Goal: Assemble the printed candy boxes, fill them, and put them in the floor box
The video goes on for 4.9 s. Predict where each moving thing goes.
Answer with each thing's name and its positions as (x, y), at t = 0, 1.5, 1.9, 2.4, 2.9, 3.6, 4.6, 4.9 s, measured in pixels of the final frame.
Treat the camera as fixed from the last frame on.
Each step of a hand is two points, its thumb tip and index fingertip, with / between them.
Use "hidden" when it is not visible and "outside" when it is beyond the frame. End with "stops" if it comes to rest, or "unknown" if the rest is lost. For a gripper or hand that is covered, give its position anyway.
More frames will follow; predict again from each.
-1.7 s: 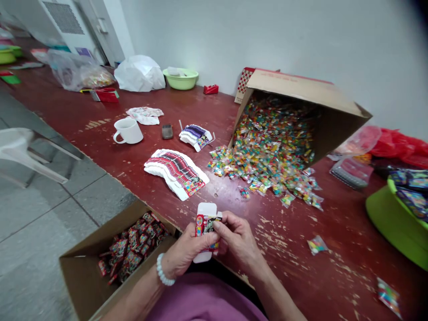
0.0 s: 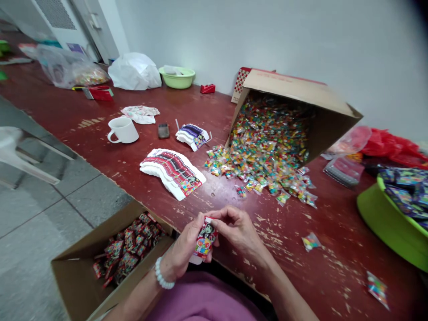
red printed candy box: (205, 239) (193, 226) (197, 226) (196, 223) stops
clear packet of colorful candy: (241, 191) (234, 200) (237, 207) (231, 217) (246, 222) (248, 226) (253, 218) (251, 219)
left hand: (205, 213)/(221, 216) (199, 216)/(196, 205) (196, 218)/(188, 213) (197, 221)/(190, 210) (200, 221)/(193, 209) (199, 221)/(193, 210) (201, 219)/(192, 208) (202, 218)/(194, 208)
right hand: (211, 221)/(212, 223) (234, 202)/(238, 199) (243, 206)/(246, 202) (239, 213)/(240, 208) (257, 223)/(252, 220) (256, 244)/(247, 230) (259, 248)/(253, 228) (259, 251)/(252, 232)

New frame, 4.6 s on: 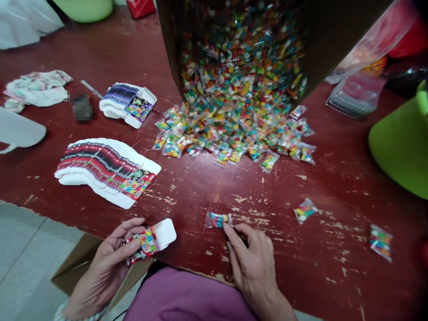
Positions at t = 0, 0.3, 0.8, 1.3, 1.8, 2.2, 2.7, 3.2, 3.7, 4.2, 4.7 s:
red printed candy box: (145, 243) (145, 243) (152, 242) (143, 260) (163, 296) (160, 318) (149, 309) (148, 314) outside (146, 305) (125, 312)
clear packet of colorful candy: (218, 220) (218, 221) (216, 220) (217, 224) (183, 270) hidden hidden hidden hidden hidden hidden
left hand: (146, 242)/(142, 221) (147, 240)/(143, 220) (150, 242)/(152, 225) (143, 262)/(150, 232) (164, 310)/(167, 281) outside/(181, 278) (145, 266)/(180, 263) (140, 261)/(179, 257) (146, 267)/(175, 291) (141, 270)/(161, 273) (104, 287)/(136, 272)
right hand: (238, 243)/(226, 224) (239, 244)/(227, 227) (222, 222)/(226, 209) (220, 228)/(226, 229) (190, 275)/(181, 256) (176, 290)/(170, 285) (162, 303)/(160, 302) (169, 290)/(165, 295) (134, 312)/(159, 288) outside/(148, 275) (139, 305)/(112, 281)

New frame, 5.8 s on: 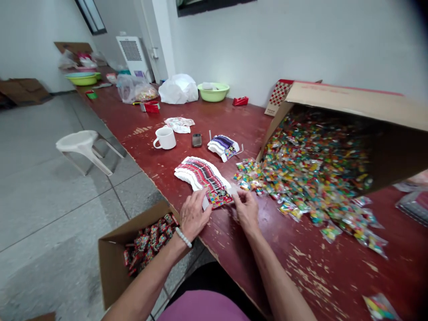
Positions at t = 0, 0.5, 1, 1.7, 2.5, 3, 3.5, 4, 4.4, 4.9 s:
red printed candy box: (219, 198) (227, 246) (230, 235) (235, 243) (235, 258) (235, 257) (236, 261) (239, 258) (241, 247) (237, 244)
clear packet of colorful candy: (330, 232) (330, 232) (330, 232) (330, 232) (330, 232) (330, 232) (330, 232) (330, 232) (335, 225) (305, 240)
left hand: (209, 204)/(209, 189) (233, 258)/(248, 254) (250, 250)/(245, 248) (237, 241)/(233, 218) (242, 239)/(237, 227) (240, 232)/(254, 251) (240, 234)/(253, 239) (244, 231)/(253, 233) (252, 242)/(250, 235) (242, 235)/(233, 225)
right hand: (233, 193)/(235, 194) (244, 219)/(243, 220) (238, 234)/(229, 235) (248, 234)/(246, 222) (249, 237)/(250, 238) (245, 241)/(244, 241) (251, 245)/(249, 250) (255, 247)/(247, 245) (330, 225)/(329, 216) (311, 239)/(308, 235)

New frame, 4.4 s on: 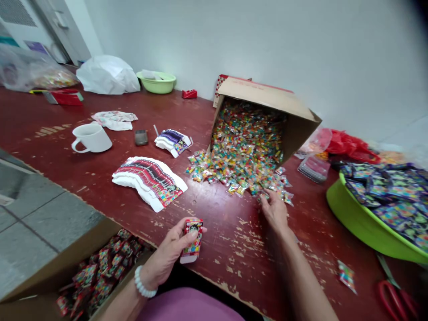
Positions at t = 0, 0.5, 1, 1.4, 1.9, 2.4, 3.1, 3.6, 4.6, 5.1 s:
red printed candy box: (192, 239) (188, 238) (201, 252) (192, 249) (184, 258) (184, 259) (182, 264) (177, 264) hidden hidden
clear packet of colorful candy: (264, 194) (245, 213) (211, 238) hidden hidden hidden hidden hidden hidden hidden
left hand: (199, 231)/(200, 224) (189, 228)/(182, 221) (202, 270)/(208, 247) (202, 255)/(206, 231) (190, 231)/(196, 241) (189, 228)/(197, 238) (186, 229)/(200, 246) (184, 233)/(192, 238) (84, 265)/(88, 262) (128, 223)/(129, 216)
right hand: (260, 196)/(260, 189) (246, 211)/(247, 208) (214, 228)/(216, 226) (208, 239)/(201, 234) (197, 246)/(195, 250) (195, 243)/(195, 245) (189, 244)/(190, 249) (185, 250)/(184, 249) (177, 193)/(184, 183) (184, 190)/(188, 194)

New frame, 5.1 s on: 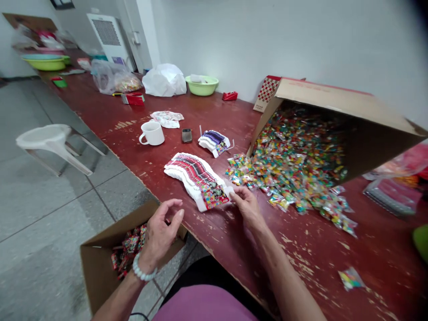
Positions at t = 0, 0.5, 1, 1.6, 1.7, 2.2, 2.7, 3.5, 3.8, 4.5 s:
red printed candy box: (215, 197) (224, 257) (229, 244) (238, 250) (236, 254) (229, 255) (225, 254) (229, 240) (228, 234) (225, 227)
clear packet of colorful candy: hidden hidden hidden hidden hidden (282, 201) (282, 201) (282, 201) (276, 196) (248, 237)
left hand: (182, 210)/(181, 204) (233, 272)/(243, 262) (249, 249)/(244, 247) (239, 241)/(234, 229) (239, 240)/(235, 236) (234, 235)/(227, 223) (227, 223)/(242, 231) (239, 228)/(237, 219) (239, 233)/(229, 211) (229, 220)/(217, 210)
right hand: (230, 190)/(230, 194) (239, 227)/(235, 223) (240, 235)/(235, 237) (247, 231)/(243, 228) (246, 231)/(244, 235) (241, 234)/(241, 236) (234, 237)/(230, 234) (253, 218)/(249, 212) (276, 198)/(276, 190) (251, 233)/(251, 235)

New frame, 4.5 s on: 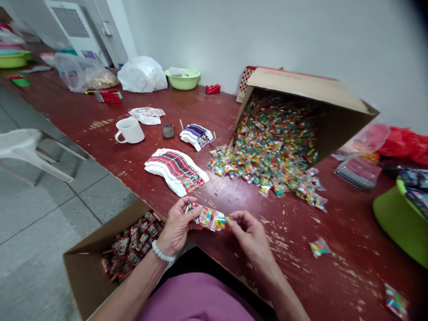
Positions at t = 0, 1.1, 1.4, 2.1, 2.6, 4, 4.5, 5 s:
red printed candy box: (203, 216) (209, 232) (207, 240) (208, 242) (203, 241) hidden hidden hidden
red printed candy box: (194, 183) (194, 183) (194, 183) (194, 183) (194, 183) (193, 213) (198, 231) (208, 219)
left hand: (204, 208)/(196, 201) (206, 210)/(220, 215) (210, 216)/(220, 222) (212, 212)/(225, 220) (206, 216)/(217, 219) (177, 207)/(190, 207) (209, 232)/(212, 236) (210, 222)/(201, 201)
right hand: (227, 219)/(229, 221) (225, 225)/(220, 218) (219, 228)/(220, 231) (213, 224)/(214, 227) (199, 258)/(206, 221) (208, 193)/(209, 197) (212, 214)/(206, 204) (217, 209)/(217, 201)

